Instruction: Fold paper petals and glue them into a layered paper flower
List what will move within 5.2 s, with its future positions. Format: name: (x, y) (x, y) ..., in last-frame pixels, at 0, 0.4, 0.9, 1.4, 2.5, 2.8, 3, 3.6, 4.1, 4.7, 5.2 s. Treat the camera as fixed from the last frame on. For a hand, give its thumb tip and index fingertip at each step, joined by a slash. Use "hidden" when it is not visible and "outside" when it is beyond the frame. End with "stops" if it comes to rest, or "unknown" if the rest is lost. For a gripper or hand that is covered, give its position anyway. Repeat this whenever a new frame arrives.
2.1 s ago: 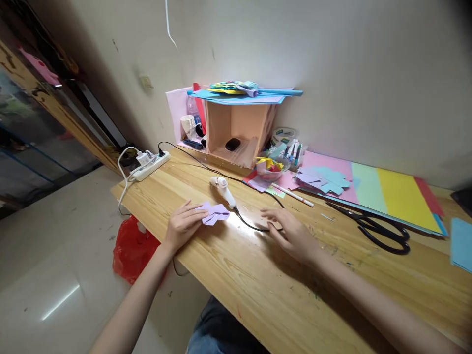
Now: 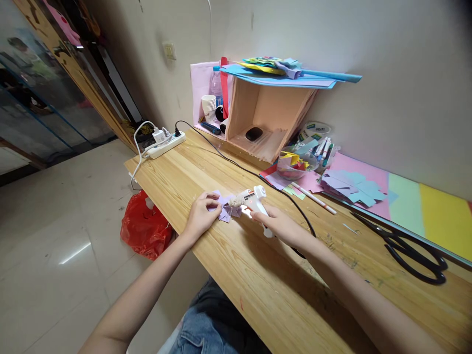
purple paper flower: (223, 206) (223, 207) (225, 207) (225, 206) (228, 207) (228, 206) (228, 206) (228, 208) (227, 209) (223, 210) (246, 219)
white hot glue gun: (253, 201) (252, 201) (253, 201) (253, 201) (263, 195) (266, 193) (267, 192) (261, 183) (241, 173) (240, 177) (240, 177)
left hand: (221, 205)/(225, 208) (221, 205)/(225, 207) (221, 206)/(224, 208) (222, 205)/(225, 208) (225, 206)/(225, 206) (225, 205)/(224, 203) (224, 205)/(223, 203) (224, 206)/(222, 201) (220, 209)/(223, 202) (218, 212)/(212, 186) (246, 221)/(245, 219)
right hand: (252, 211)/(256, 221) (251, 212)/(253, 222) (252, 212)/(257, 221) (252, 215)/(255, 223) (262, 206)/(262, 213) (263, 203)/(263, 211) (264, 202)/(264, 209) (257, 192)/(256, 195) (240, 182)/(240, 183) (242, 212)/(243, 206) (268, 221)/(267, 218)

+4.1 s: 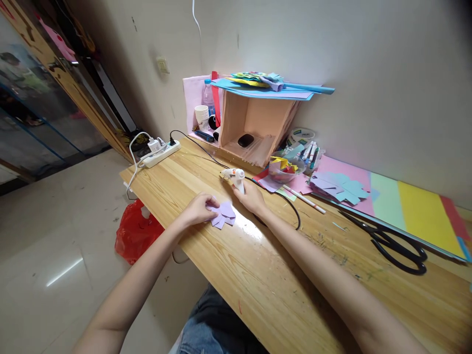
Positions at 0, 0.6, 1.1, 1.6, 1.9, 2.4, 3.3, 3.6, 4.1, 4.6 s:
purple paper flower: (223, 214) (219, 215) (241, 223) (355, 223) (341, 229) (312, 219) (308, 217) (309, 218) (308, 214) (305, 203)
folded purple paper petal: (323, 182) (323, 182) (323, 182) (323, 182) (323, 182) (323, 182) (349, 196) (349, 215) (402, 186) (336, 195)
folded purple paper petal: hidden hidden hidden hidden hidden hidden (343, 203) (348, 225) (410, 239) (410, 239)
left hand: (216, 214)/(219, 208) (214, 217)/(207, 193) (240, 225)/(240, 223) (342, 258)/(350, 197) (334, 218)/(330, 211) (319, 216)/(312, 215) (313, 212)/(305, 212) (314, 213)/(305, 212) (312, 209)/(306, 209) (308, 200)/(303, 196)
right hand: (234, 188)/(234, 188) (237, 217)/(238, 211) (261, 224)/(260, 221) (400, 237)/(394, 237) (388, 233)/(387, 231) (356, 185)/(357, 177) (373, 198)/(369, 189) (377, 218)/(370, 207) (429, 204)/(422, 207) (355, 207)/(362, 213)

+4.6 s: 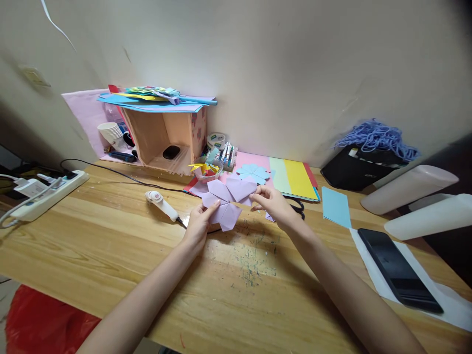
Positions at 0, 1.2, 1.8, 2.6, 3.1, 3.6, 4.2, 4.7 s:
purple paper flower: (221, 205) (228, 210) (230, 211) (228, 213) (228, 214) (228, 214) (218, 234) (128, 235)
folded purple paper petal: (241, 189) (239, 196) (242, 197) (238, 199) (238, 201) (238, 200) (230, 217) hidden
left hand: (220, 202)/(220, 197) (226, 208)/(225, 203) (227, 209)/(225, 204) (222, 203)/(222, 205) (223, 205)/(222, 205) (222, 204)/(222, 203) (220, 221)/(219, 216) (118, 249)/(127, 244)
right hand: (249, 196)/(255, 199) (244, 196)/(249, 199) (246, 196)/(250, 199) (241, 199)/(245, 201) (242, 202)/(245, 203) (241, 200)/(245, 202) (229, 217)/(232, 216) (189, 227)/(191, 217)

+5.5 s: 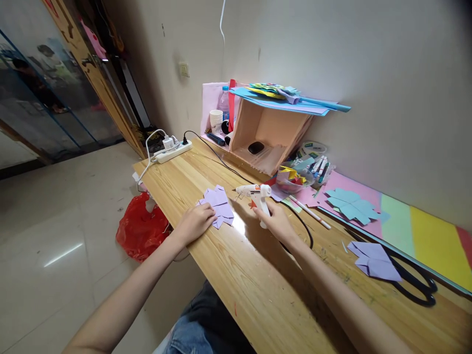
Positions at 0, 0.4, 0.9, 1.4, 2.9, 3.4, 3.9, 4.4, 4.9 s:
purple paper flower: (218, 206) (218, 207) (218, 207) (218, 207) (218, 207) (219, 207) (218, 207) (216, 208) (222, 221)
white hot glue gun: (257, 197) (248, 209) (243, 207) (242, 208) (260, 205) (262, 204) (264, 203) (245, 182) (245, 185)
left hand: (217, 217)/(218, 219) (213, 213)/(215, 217) (211, 212)/(215, 216) (211, 212)/(215, 215) (216, 215)/(217, 214) (217, 220)/(222, 216) (216, 225)/(221, 220) (212, 205)/(206, 193) (218, 217)/(210, 206)
right hand: (254, 208)/(254, 212) (247, 219)/(251, 229) (241, 220)/(243, 228) (240, 219)/(245, 230) (259, 210)/(252, 217) unknown

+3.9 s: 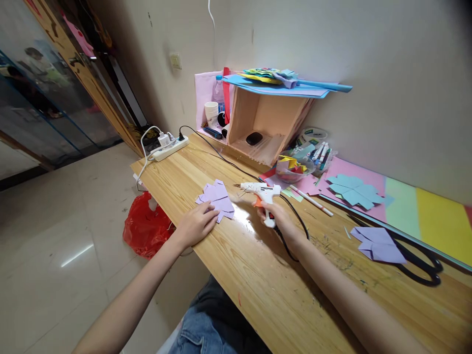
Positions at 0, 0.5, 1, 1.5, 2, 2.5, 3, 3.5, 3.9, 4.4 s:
purple paper flower: (217, 202) (215, 202) (221, 216) (279, 216) (382, 225) (346, 237) (324, 223) (316, 210) (319, 213) (327, 219)
white hot glue gun: (263, 195) (243, 175) stops
folded purple paper petal: (378, 244) (378, 244) (378, 244) (378, 244) (378, 244) (378, 244) (372, 234) (368, 249) (363, 246) (383, 226)
left hand: (215, 219)/(220, 214) (210, 200)/(204, 188) (217, 212)/(209, 202) (260, 218)/(263, 213) (349, 208)/(355, 181) (345, 227)/(337, 224) (325, 212)/(315, 213) (314, 201)/(307, 203) (323, 209)/(311, 204) (329, 211)/(319, 208)
right hand: (260, 201)/(262, 216) (241, 183)/(241, 184) (250, 193)/(254, 183) (307, 206)/(286, 229) (420, 226)/(398, 224) (362, 232)/(359, 237) (378, 244)/(390, 222) (379, 255)/(372, 238) (373, 260)/(365, 234) (400, 224)/(403, 222)

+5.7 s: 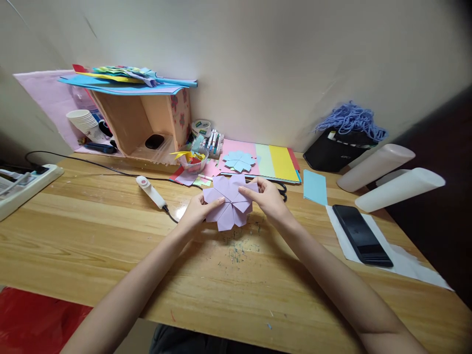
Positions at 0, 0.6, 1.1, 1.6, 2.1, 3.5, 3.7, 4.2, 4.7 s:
purple paper flower: (229, 202) (225, 207) (224, 208) (222, 205) (222, 202) (224, 196) (224, 196) (227, 189) (228, 185)
left hand: (225, 199)/(225, 193) (225, 204)/(224, 201) (225, 205)/(224, 199) (223, 204)/(220, 197) (221, 200)/(220, 192) (223, 205)/(217, 194) (222, 205)/(215, 191) (224, 202)/(222, 191) (225, 203)/(223, 190)
right hand: (241, 188)/(250, 190) (236, 193)/(246, 194) (236, 194)/(245, 194) (235, 194)/(238, 192) (233, 214)/(232, 185) (233, 204)/(230, 193) (232, 216)/(224, 196) (232, 203)/(230, 188) (235, 197)/(232, 185)

